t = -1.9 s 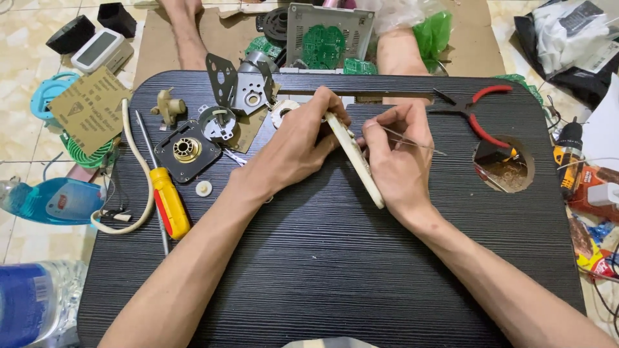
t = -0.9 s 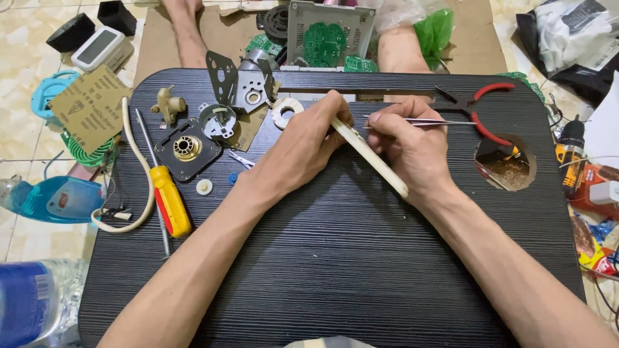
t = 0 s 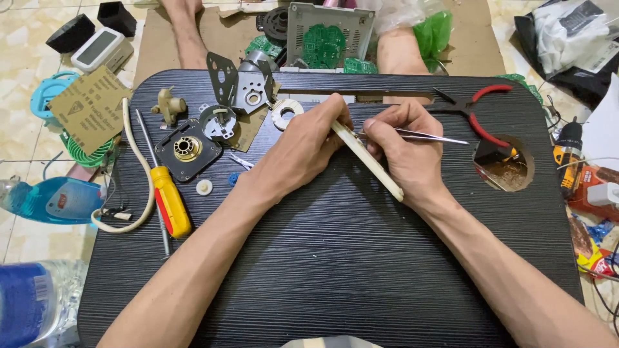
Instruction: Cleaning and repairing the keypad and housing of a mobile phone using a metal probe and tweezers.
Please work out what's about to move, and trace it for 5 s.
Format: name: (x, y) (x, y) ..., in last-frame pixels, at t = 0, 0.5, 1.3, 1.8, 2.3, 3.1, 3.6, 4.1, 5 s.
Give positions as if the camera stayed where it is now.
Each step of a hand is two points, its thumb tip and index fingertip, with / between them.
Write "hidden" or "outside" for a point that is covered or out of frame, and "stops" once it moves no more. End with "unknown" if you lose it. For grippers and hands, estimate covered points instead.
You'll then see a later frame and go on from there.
cream phone housing with keypad: (368, 161) (367, 162) (368, 163) (367, 161) (365, 162) (365, 163) (367, 164) (379, 137) (372, 118)
metal tweezers: (414, 135) (412, 137) (413, 139) (413, 136) (410, 138) (413, 142) (416, 137) (435, 116) (443, 110)
left hand: (344, 136)/(347, 122) (342, 137)/(347, 122) (345, 138)/(347, 121) (345, 136)/(348, 119) (343, 140)/(345, 118) (343, 140)/(356, 128) (346, 144)/(358, 131) (351, 143)/(350, 125) (350, 128)/(343, 88)
right hand: (368, 125)/(382, 130) (367, 123)/(381, 130) (374, 121)/(384, 126) (369, 123)/(380, 128) (369, 123)/(378, 128) (373, 120)/(388, 127) (376, 117)/(390, 122) (426, 79)/(400, 94) (417, 83)/(403, 92)

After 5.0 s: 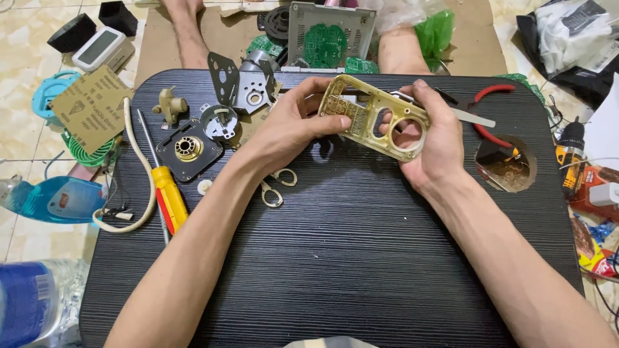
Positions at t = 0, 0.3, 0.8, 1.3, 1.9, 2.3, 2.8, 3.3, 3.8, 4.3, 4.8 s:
cream phone housing with keypad: (373, 117) (375, 117) (372, 120) (370, 110) (359, 126) (362, 129) (346, 126) (351, 127) (347, 125) (357, 130) (352, 139)
metal tweezers: (445, 109) (445, 111) (445, 109) (447, 116) (425, 123) (427, 125) (411, 124) (415, 123) (399, 132) (422, 121) (427, 119)
left hand: (351, 127)/(344, 86) (350, 134)/(345, 87) (346, 136)/(352, 81) (351, 108)/(339, 80) (354, 103)/(349, 89) (358, 115)/(355, 93) (344, 104)/(345, 91) (340, 108)/(349, 94) (367, 110)/(345, 65) (383, 107)/(356, 67) (373, 148)/(376, 80)
right hand: (419, 82)/(405, 91) (421, 85)/(405, 92) (419, 85)/(404, 93) (422, 83)/(405, 92) (379, 106)/(383, 104) (384, 107)/(388, 104) (363, 113)/(371, 111) (368, 114)/(376, 112) (357, 118)/(362, 112) (385, 114)/(393, 105) (390, 108)/(394, 104)

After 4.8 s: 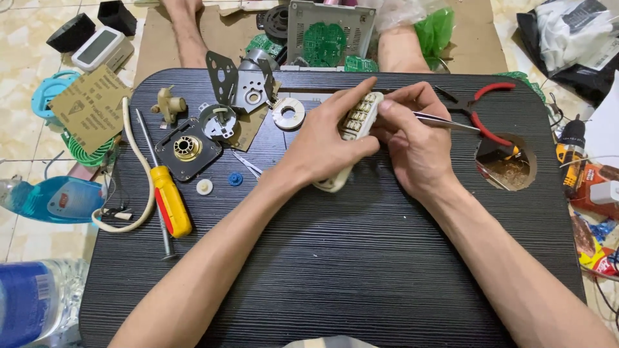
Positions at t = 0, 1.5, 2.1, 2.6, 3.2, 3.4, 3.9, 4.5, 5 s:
cream phone housing with keypad: (350, 138) (343, 123) stops
metal tweezers: (426, 118) (392, 184) (410, 135) (411, 140) (405, 140) stops
left hand: (371, 147)/(374, 79) (355, 92)/(340, 61) (363, 99)/(379, 71) (364, 100)/(381, 67) (362, 92)/(376, 71) (360, 90)/(374, 68) (361, 91)/(377, 74) stops
right hand: (388, 106)/(392, 102) (349, 165)/(367, 155) (376, 141)/(372, 126) (371, 141)/(368, 130) (360, 139)/(376, 139) stops

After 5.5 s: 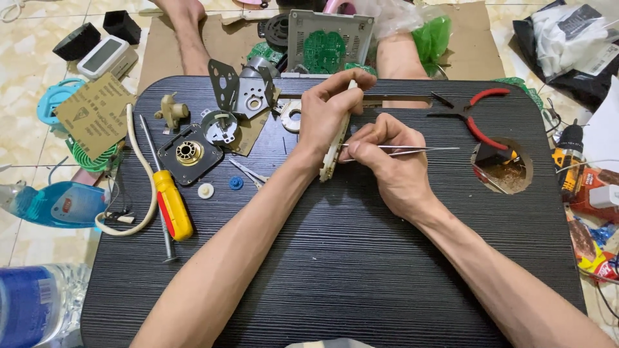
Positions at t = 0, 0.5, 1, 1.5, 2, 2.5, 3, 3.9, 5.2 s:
metal tweezers: (399, 150) (398, 149) (394, 137) (393, 143) stops
left hand: (359, 109)/(374, 80) (357, 108)/(372, 80) (352, 101)/(364, 72) (350, 105)/(365, 75) (350, 107)/(366, 76) stops
right hand: (352, 147)/(367, 155) (350, 147)/(365, 155) (345, 137)/(359, 141) (340, 149)/(359, 149) (339, 147)/(360, 149) (339, 146)/(358, 149) (336, 150)/(354, 153) (336, 151)/(351, 155) (339, 147)/(356, 153)

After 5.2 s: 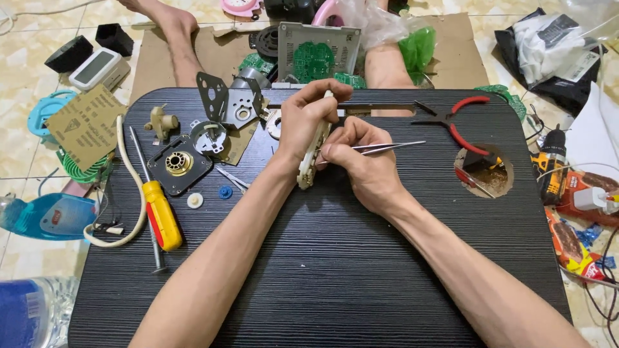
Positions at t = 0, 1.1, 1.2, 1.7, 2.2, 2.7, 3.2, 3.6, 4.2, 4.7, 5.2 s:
cream phone housing with keypad: (316, 140) (316, 138) (315, 138) (315, 139) (316, 139) (314, 138) (313, 138) (314, 139) (300, 125) (299, 124) (300, 117)
metal tweezers: (371, 149) (372, 155) (371, 156) (369, 155) (365, 163) (365, 161) (363, 159) (372, 151) (369, 157) (371, 148) (362, 150)
left hand: (332, 116)/(346, 87) (330, 115)/(343, 84) (330, 115)/(343, 85) (329, 116)/(344, 86) (330, 116)/(342, 85) (328, 114)/(341, 85) (328, 115)/(341, 86) (328, 115)/(338, 83) (297, 90)/(298, 59) (293, 88)/(294, 59) (289, 80)/(283, 48)
right hand: (322, 151)/(339, 157) (319, 160)/(335, 165) (318, 159)/(334, 163) (316, 160)/(329, 164) (315, 174)/(330, 174) (316, 171)/(331, 172) (315, 167)/(330, 168) (323, 147)/(334, 150) (323, 157)/(329, 138) (330, 139)/(339, 121) (323, 156)/(332, 121)

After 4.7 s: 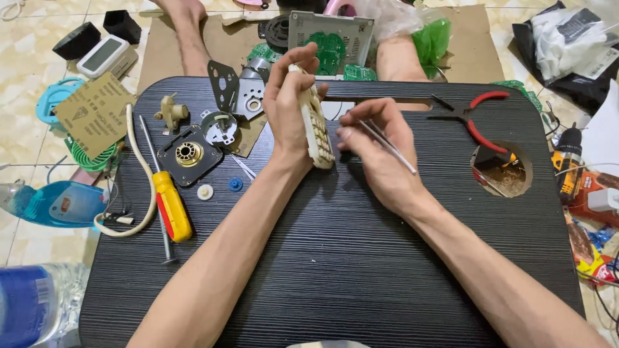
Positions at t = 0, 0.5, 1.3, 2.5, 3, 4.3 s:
cream phone housing with keypad: (312, 118) (313, 111) (322, 114) (332, 122) (329, 126) (328, 128)
metal tweezers: (386, 144) (377, 147) (390, 156) (399, 142) (386, 148) (388, 142)
left hand: (308, 82)/(310, 51) (303, 73)/(298, 40) (320, 73)/(327, 42) (286, 75)/(327, 60) (293, 90)/(324, 74) (286, 87)/(316, 77)
right hand: (344, 134)/(354, 115) (336, 152)/(347, 115) (351, 158)/(355, 150) (362, 131)/(367, 118) (351, 140)/(364, 139) (345, 136)/(364, 147)

